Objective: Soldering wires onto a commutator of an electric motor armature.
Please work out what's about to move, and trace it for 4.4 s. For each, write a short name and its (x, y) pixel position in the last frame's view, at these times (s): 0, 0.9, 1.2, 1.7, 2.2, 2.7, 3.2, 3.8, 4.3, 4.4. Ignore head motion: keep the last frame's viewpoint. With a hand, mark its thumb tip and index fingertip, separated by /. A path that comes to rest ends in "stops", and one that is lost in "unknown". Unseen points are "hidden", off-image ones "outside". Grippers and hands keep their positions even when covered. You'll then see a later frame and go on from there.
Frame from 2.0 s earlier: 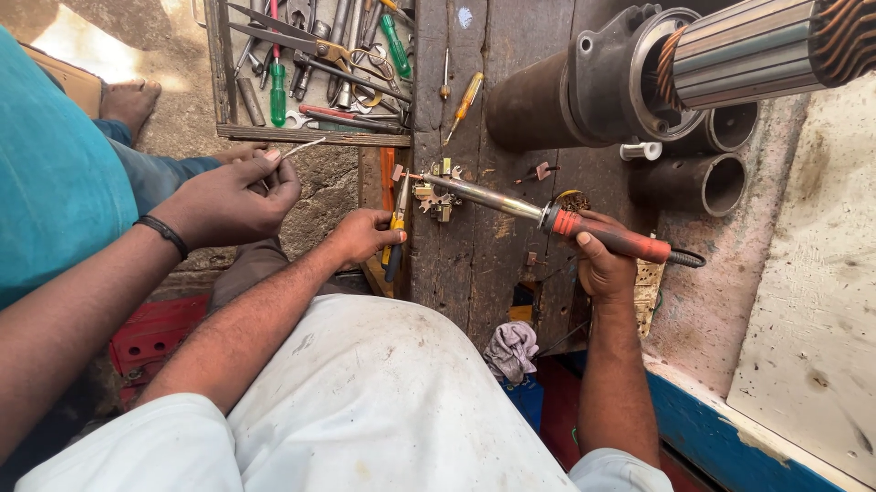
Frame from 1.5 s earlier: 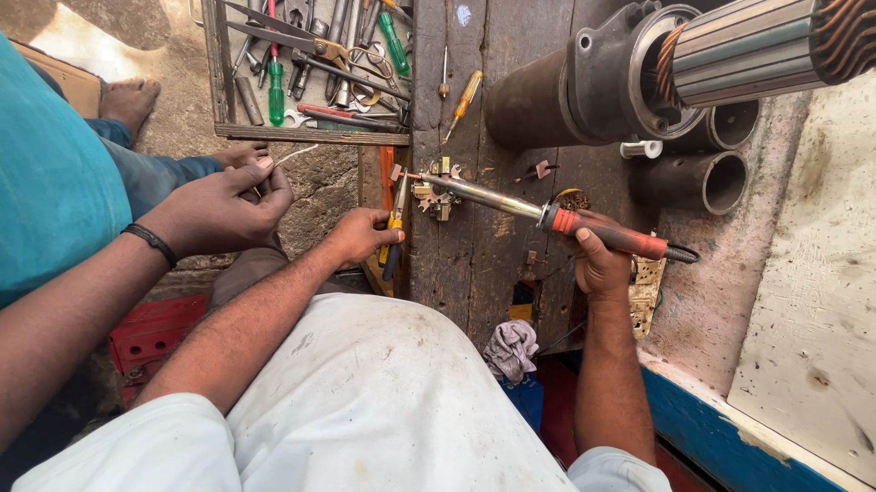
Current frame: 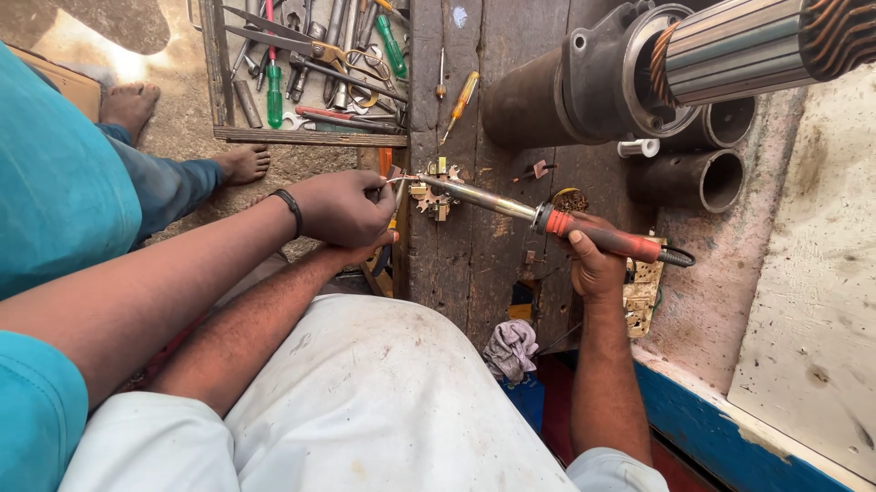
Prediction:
left hand: (370, 186)/(370, 179) (395, 236)/(380, 222) (395, 233)/(379, 218) (395, 233)/(378, 218) (395, 233)/(377, 219) (395, 232)/(377, 210) stops
right hand: (575, 234)/(575, 215) (577, 234)/(579, 214) (581, 234)/(581, 215) (574, 237)/(574, 222) (573, 235)/(574, 218) (574, 234)/(574, 220) (573, 237)/(573, 224) (573, 239)/(573, 224) (583, 241)/(581, 227) (591, 244)/(589, 230)

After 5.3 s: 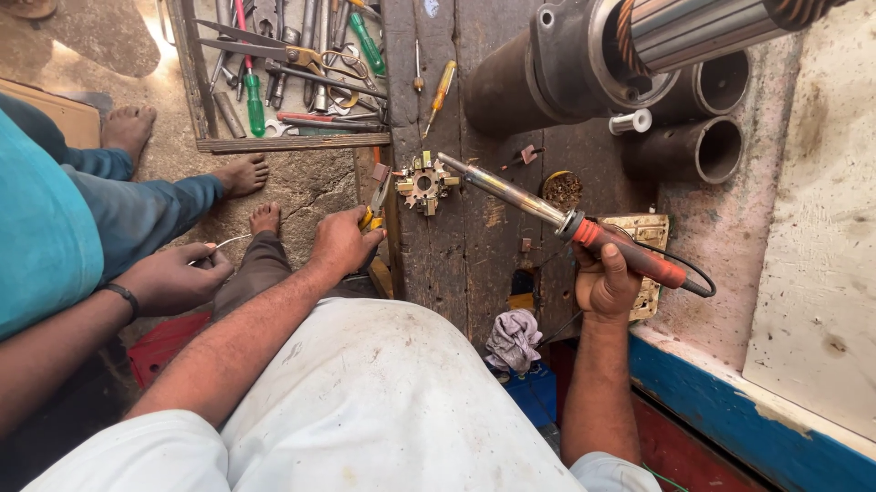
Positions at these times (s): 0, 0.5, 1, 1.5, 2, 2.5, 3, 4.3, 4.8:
soldering iron with red and black handle: (574, 227) (576, 230) (574, 233) (569, 233) (565, 234) (565, 236) (567, 233) (559, 230) (553, 224)
left hand: (383, 233)/(365, 209) (385, 232)/(366, 209) (385, 232)/(365, 208) (385, 231)/(364, 206) (389, 229)/(367, 203) (389, 227)/(372, 207) (388, 225)/(377, 208) (390, 224)/(377, 209) (389, 219)/(383, 204)
right hand: (611, 246)/(607, 228) (612, 250)/(609, 233) (609, 252)/(608, 237) (602, 252)/(600, 236) (598, 253)/(595, 237) (598, 254)/(592, 236) (600, 252)/(593, 233) (590, 249)/(586, 232) (583, 239)/(580, 223)

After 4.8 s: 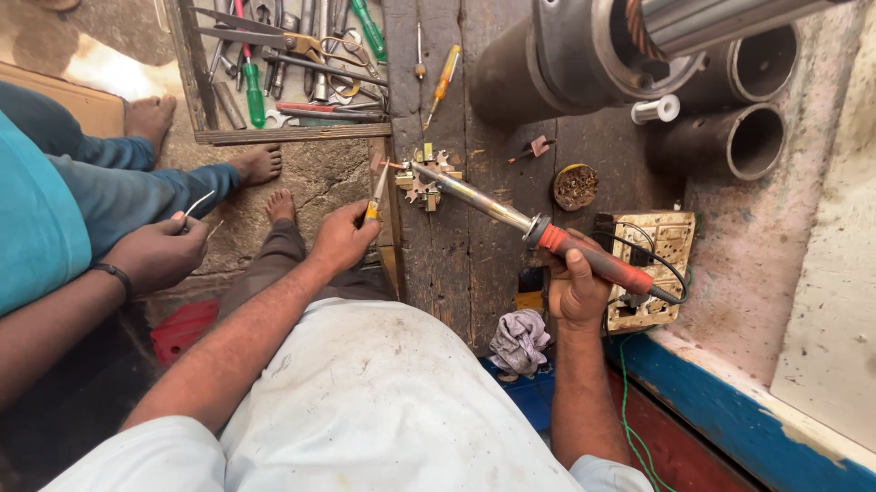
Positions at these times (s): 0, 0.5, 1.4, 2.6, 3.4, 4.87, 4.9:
soldering iron with red and black handle: (543, 234) (540, 229) (536, 217) (535, 208) (537, 213) (545, 212) (546, 212)
yellow-handled needle-nose pliers: (371, 210) (368, 207) (365, 209) (365, 209) (364, 212) (378, 188) (378, 188)
left hand: (378, 225)/(374, 209) (375, 229)/(357, 205) (375, 224)/(360, 221) (376, 226)/(361, 224) (332, 194)/(336, 184) (341, 188)/(343, 177) (342, 188)/(343, 177)
right hand: (574, 252)/(573, 234) (571, 248)/(571, 231) (566, 236)/(569, 214) (560, 225)/(568, 205) (560, 231)/(568, 210) (574, 224)/(576, 211) (574, 224)/(576, 212)

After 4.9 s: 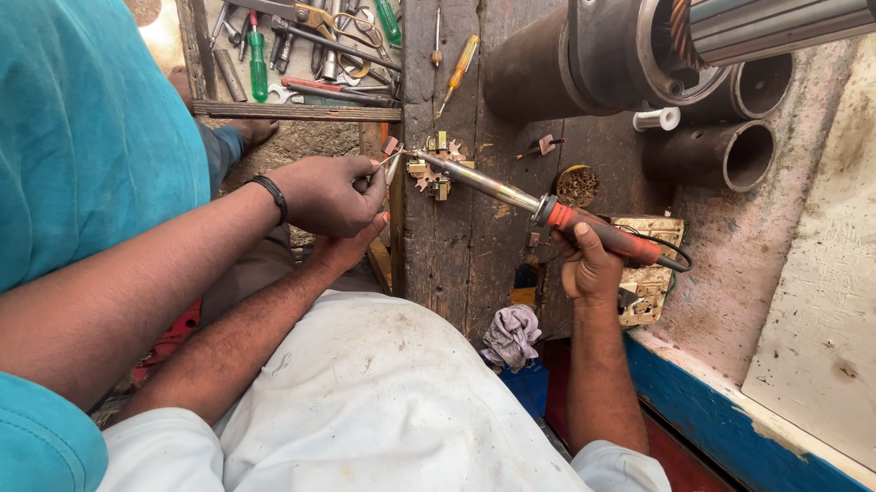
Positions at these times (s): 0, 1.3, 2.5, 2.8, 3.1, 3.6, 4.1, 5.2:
yellow-handled needle-nose pliers: (389, 175) (387, 183) (386, 183) (386, 182) (385, 182) (373, 202) stops
left hand: (351, 172)/(354, 161) (352, 172)/(358, 167) (353, 173)/(355, 163) (352, 177)/(361, 164) (352, 169)/(360, 157) (387, 221)/(369, 214) stops

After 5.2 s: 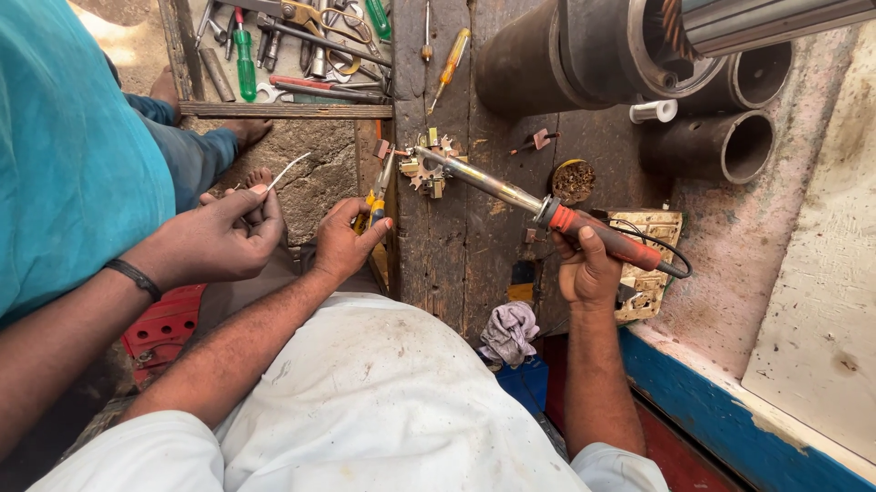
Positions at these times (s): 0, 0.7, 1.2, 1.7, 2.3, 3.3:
soldering iron with red and black handle: (553, 215) (554, 216) (566, 228) (641, 259) (712, 267) (740, 202)
right hand: (587, 230)/(583, 216) (587, 232)/(583, 218) (599, 245)/(597, 234) (686, 292)/(671, 279) (737, 319)/(720, 300) (749, 247)/(727, 225)

